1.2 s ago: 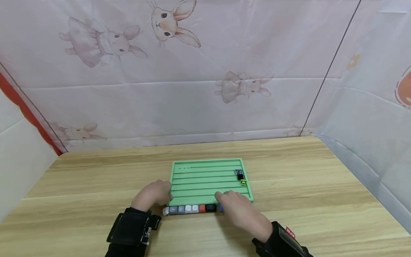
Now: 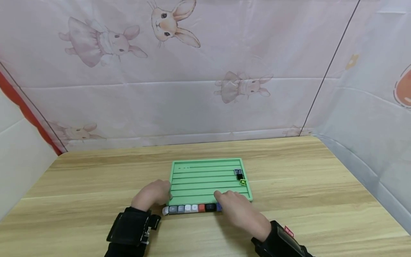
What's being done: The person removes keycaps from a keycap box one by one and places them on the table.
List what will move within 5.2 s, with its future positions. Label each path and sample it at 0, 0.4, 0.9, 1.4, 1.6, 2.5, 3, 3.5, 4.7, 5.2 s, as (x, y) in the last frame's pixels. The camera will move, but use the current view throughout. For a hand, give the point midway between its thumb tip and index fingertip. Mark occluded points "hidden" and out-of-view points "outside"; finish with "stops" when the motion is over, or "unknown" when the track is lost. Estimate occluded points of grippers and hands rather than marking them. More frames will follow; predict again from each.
right hand: (219, 204) (218, 204) (219, 203) (226, 194) (231, 187) (239, 179) (241, 182) (242, 183) (241, 187) (239, 193)

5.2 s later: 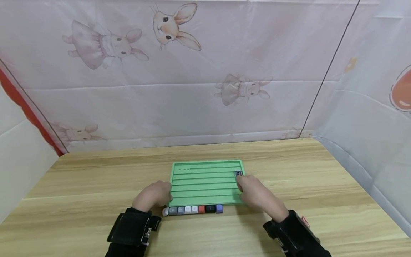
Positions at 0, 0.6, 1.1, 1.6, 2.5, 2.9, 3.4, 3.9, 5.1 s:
right hand: (239, 194) (237, 198) (238, 200) (237, 201) (230, 206) (226, 212) (224, 215) (227, 214) (227, 207)

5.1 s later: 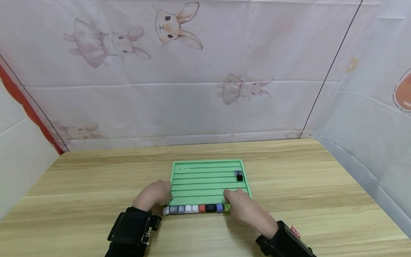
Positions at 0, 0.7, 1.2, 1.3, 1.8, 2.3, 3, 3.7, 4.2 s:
left hand: (167, 198) (167, 197) (168, 197) (167, 197) (168, 198) (163, 200) (161, 206) (163, 204) (167, 187)
right hand: (228, 206) (226, 207) (231, 189) (234, 186) (238, 184) (238, 185) (237, 186) (237, 186) (240, 183)

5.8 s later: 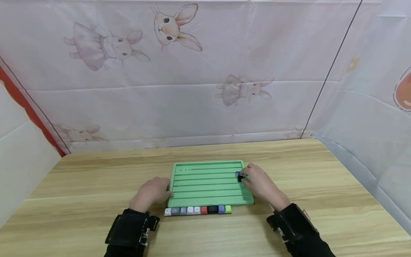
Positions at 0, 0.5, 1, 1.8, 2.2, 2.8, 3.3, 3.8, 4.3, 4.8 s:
black keycap: (241, 178) (241, 178) (242, 178) (241, 178) (244, 176) (246, 183) (244, 188) (242, 193) (240, 196) (238, 200)
right hand: (238, 177) (238, 179) (239, 179) (239, 178) (241, 179) (242, 184) (239, 189) (238, 193) (235, 197) (236, 201)

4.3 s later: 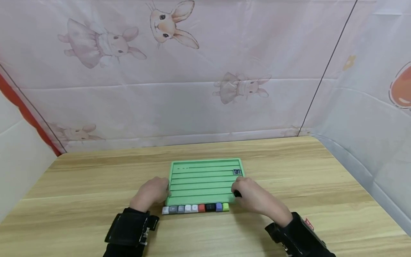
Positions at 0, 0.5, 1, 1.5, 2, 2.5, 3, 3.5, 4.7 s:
black keycap: (238, 194) (236, 198) (232, 205) stops
right hand: (233, 195) (233, 199) (231, 206) (231, 204) (234, 203) (231, 203) (235, 203) (242, 191) (236, 171)

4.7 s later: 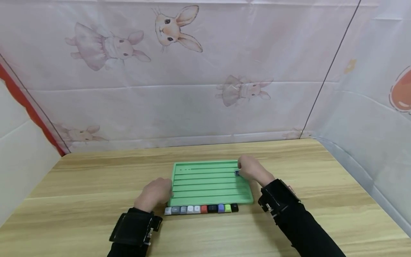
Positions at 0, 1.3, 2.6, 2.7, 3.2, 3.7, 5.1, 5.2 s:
gray-purple keycap: (238, 173) (239, 172) (247, 178) (247, 178) (247, 181) (245, 186) (243, 206) (242, 206)
right hand: (238, 172) (237, 173) (242, 178) (242, 179) (241, 183) (238, 189) (239, 206) (238, 208)

